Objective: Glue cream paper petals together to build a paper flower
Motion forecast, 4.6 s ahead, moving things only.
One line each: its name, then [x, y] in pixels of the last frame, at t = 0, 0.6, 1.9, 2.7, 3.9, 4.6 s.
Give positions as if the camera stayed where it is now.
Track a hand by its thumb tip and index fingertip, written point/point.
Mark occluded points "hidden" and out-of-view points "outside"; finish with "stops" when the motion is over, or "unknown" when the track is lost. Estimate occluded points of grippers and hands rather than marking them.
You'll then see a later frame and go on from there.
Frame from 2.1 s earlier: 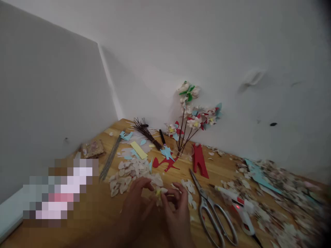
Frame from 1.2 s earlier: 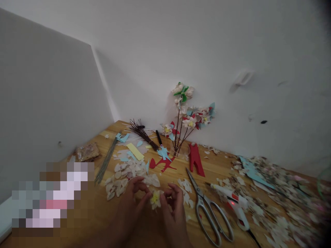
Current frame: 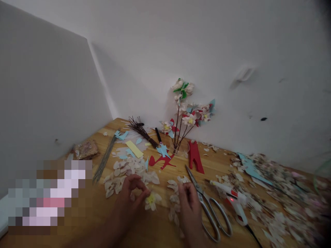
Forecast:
cream paper flower with yellow center: [151, 200] [154, 205] [151, 210] stops
cream paper petal: hidden hidden hidden [156, 186] [152, 195] [152, 192]
left hand: [146, 188]/[139, 179] [149, 192]/[146, 183] [145, 194]/[148, 180] [145, 184]/[148, 181] [151, 188]/[147, 178] [150, 188]/[145, 178]
right hand: [181, 184]/[180, 195] [196, 185]/[202, 198] [177, 198]/[169, 188] [157, 188]/[163, 180] stops

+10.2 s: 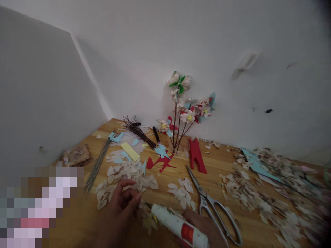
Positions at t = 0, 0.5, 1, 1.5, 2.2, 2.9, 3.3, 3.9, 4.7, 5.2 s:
cream paper flower with yellow center: [149, 221] [149, 221] [149, 221] [149, 221] [149, 221] [149, 216] [163, 203] [166, 199] [175, 205] [172, 210]
white hot glue gun: hidden [219, 203] [228, 189] stops
cream paper petal: [142, 203] [141, 202] [142, 201] [142, 199] [141, 196] [141, 194] [141, 196] [143, 200] [160, 198] [160, 207]
left hand: [142, 191]/[134, 184] [144, 191]/[140, 188] [144, 190]/[139, 188] [144, 187]/[139, 187] [141, 187]/[136, 185] [140, 188]/[136, 184] [140, 188]/[135, 186] [142, 191]/[137, 188] [161, 187]/[153, 181] [158, 195]/[152, 187]

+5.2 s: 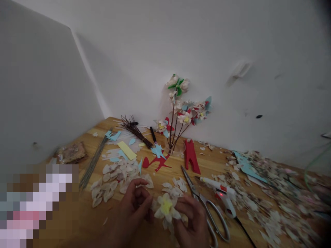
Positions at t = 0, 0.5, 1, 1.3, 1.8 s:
cream paper flower with yellow center: [167, 207] [163, 198] [160, 199] stops
right hand: [174, 212]/[184, 198] [163, 207]/[174, 188] [160, 210]/[172, 190] stops

